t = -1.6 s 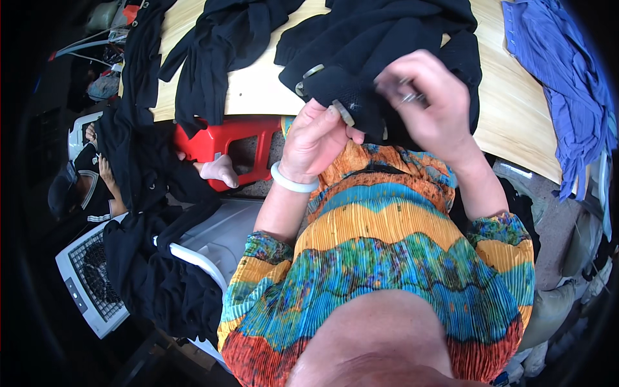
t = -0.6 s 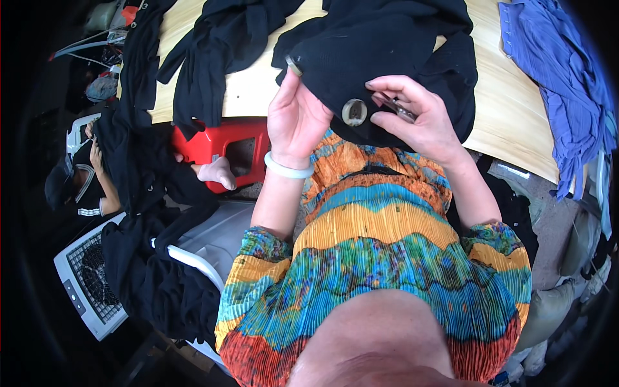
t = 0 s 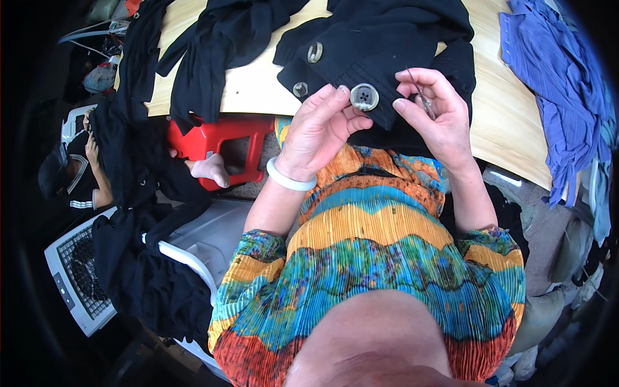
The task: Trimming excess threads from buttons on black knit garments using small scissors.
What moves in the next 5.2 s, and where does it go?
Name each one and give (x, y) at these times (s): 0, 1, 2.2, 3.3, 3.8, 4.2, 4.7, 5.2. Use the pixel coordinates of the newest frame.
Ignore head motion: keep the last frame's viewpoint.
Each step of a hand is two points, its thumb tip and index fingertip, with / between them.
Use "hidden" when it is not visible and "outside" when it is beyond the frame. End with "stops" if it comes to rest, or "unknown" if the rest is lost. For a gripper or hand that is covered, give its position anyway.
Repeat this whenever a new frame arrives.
small thread scissors: (424, 99) (420, 102) (431, 134) (413, 134) (404, 124) (399, 111) (403, 112) (430, 104)
black knit garment with buttons: (375, 53) (376, 58) (380, 65) (382, 63) (380, 63) (378, 61) stops
left hand: (338, 86)/(347, 93) (346, 102)/(354, 99) (352, 117)/(359, 100) (350, 118)/(357, 96) (353, 119)/(360, 101) (350, 117)/(360, 99) (343, 111)/(353, 97) (348, 114)/(358, 101)
right hand: (399, 104)/(401, 75) (397, 109)/(402, 85) (414, 129)/(409, 102) (404, 147)/(409, 123) (397, 136)/(402, 117) (395, 125)/(398, 110) (392, 123)/(400, 101) (409, 96)/(410, 83)

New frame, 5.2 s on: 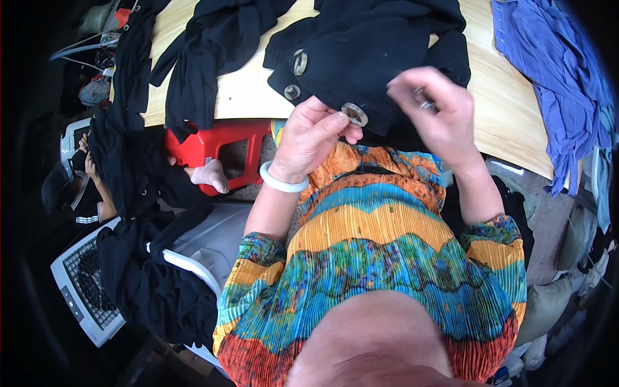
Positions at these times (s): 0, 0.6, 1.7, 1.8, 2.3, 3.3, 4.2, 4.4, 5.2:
small thread scissors: (424, 100) (459, 95) (410, 12) (429, 10) outside hidden hidden hidden (476, 35)
black knit garment with buttons: (366, 56) (375, 61) (375, 65) (390, 62) (390, 54) outside (506, 63) (423, 14) outside
left hand: (340, 115)/(350, 101) (368, 110)/(374, 93) (317, 86)/(289, 67) (353, 64)/(315, 30) (300, 48)/(289, 37) unknown
right hand: (401, 93)/(401, 79) (436, 89)/(437, 81) (374, 20)/(377, 12) (405, 14)/(414, 9) outside (458, 21)/outside unknown

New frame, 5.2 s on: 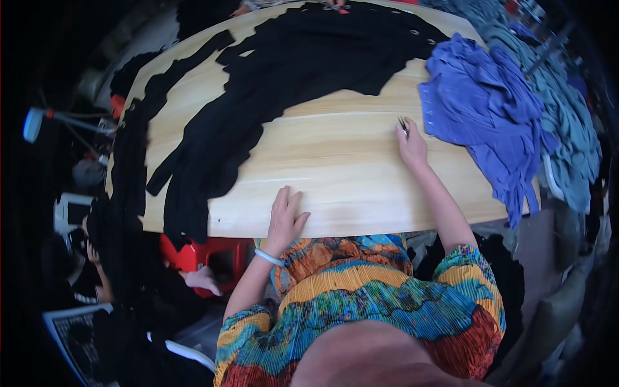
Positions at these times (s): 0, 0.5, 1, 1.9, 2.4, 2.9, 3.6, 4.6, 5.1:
small thread scissors: (404, 127) (399, 118) (369, 128) (297, 178) (257, 228) (245, 235) (219, 252) (321, 179) (376, 140)
black knit garment with buttons: hidden hidden outside (184, 384) outside (237, 346) (234, 319) (337, 164) (308, 188)
left hand: (304, 213)/(296, 192) (308, 213)/(295, 203) (263, 248)/(258, 243) outside outside (284, 339)/(264, 327) (220, 351)/(221, 340) (227, 176)/(229, 168) (312, 182)/(334, 185)
right hand: (397, 127)/(405, 118) (393, 120)/(396, 109) (364, 127)/(363, 120) (298, 181)/(290, 176) (251, 227)/(249, 226) (216, 291)/(227, 311) (250, 277)/(225, 262) (482, 136)/(457, 94) (365, 167)/(344, 148)

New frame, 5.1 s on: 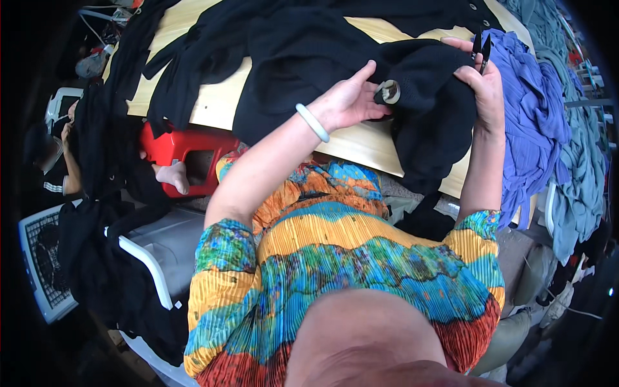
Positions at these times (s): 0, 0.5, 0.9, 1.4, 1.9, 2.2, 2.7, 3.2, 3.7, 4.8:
small thread scissors: (481, 53) hidden (394, 62) (360, 66) (363, 72) (367, 82) (349, 96) (345, 98) (343, 97) (330, 117)
black knit garment with buttons: (372, 68) (396, 40) (340, 78) (313, 54) (314, 57) (332, 68) (343, 67) (342, 68) (341, 69) (337, 75)
right hand: (458, 69)/(443, 43) outside (366, 75)/(362, 49) (328, 78)/(327, 71) (331, 78)/(335, 61) (357, 91)/(364, 71) (349, 108)/(357, 94) (342, 106)/(352, 97) (341, 107)/(349, 96) (329, 112)/(321, 96)

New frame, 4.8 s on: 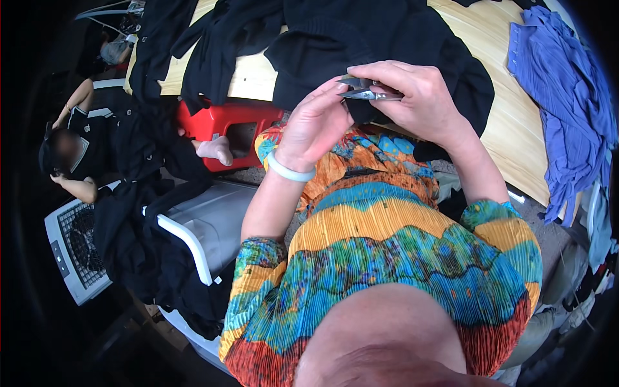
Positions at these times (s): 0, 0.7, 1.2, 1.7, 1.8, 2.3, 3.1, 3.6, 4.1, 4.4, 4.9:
small thread scissors: (372, 94) (426, 73) (462, 20) outside (435, 13) (442, 67) (386, 87) (433, 95) (392, 103) stops
black knit garment with buttons: (377, 46) (375, 55) (383, 40) (402, 44) (397, 53) (381, 47) (382, 41) (383, 61) (391, 58) stops
left hand: (341, 87)/(357, 74) (314, 81)/(344, 58) (378, 58)/(393, 52) (347, 46)/(375, 42) (346, 46)/(369, 47) (355, 68)/(376, 63) (356, 87)/(364, 83) (346, 94)/(364, 68) (341, 89)/(352, 70) (344, 91)/(355, 70) (336, 83)/(353, 67)
right hand: (371, 89)/(360, 72) (396, 81)/(395, 50) (431, 23)/(427, 10) outside (411, 11)/(411, 1) (412, 65)/(411, 45) (389, 80)/(385, 71) (402, 95)/(413, 72) (385, 116)/(394, 95) (384, 115)/(393, 94) (385, 110)/(393, 90)

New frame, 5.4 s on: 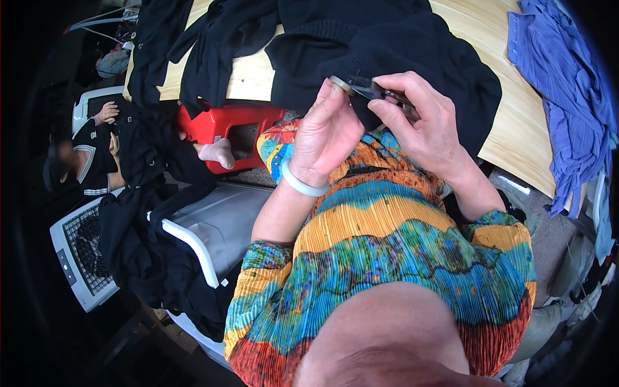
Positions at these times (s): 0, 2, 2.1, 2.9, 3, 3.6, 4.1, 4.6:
small thread scissors: (383, 94) (415, 96) (420, 92) (428, 66) (434, 55) outside (436, 45) (375, 81)
black knit garment with buttons: (382, 53) (377, 60) (377, 57) (356, 31) (368, 45) (383, 51) (373, 60) (372, 42)
left hand: (339, 87)/(351, 71) (301, 62)/(326, 45) (302, 58)/(326, 41) (331, 59)/(333, 46) (322, 47)/(335, 38) (368, 71)/(378, 61) (319, 66)/(348, 50) (335, 72)/(349, 65)
right hand: (374, 104)/(382, 85) (391, 99)/(393, 83) (395, 94)/(396, 82) (409, 76)/(406, 67) (411, 62)/(410, 51) (409, 12)/outside (398, 44)/(398, 24) (375, 81)/(371, 67)

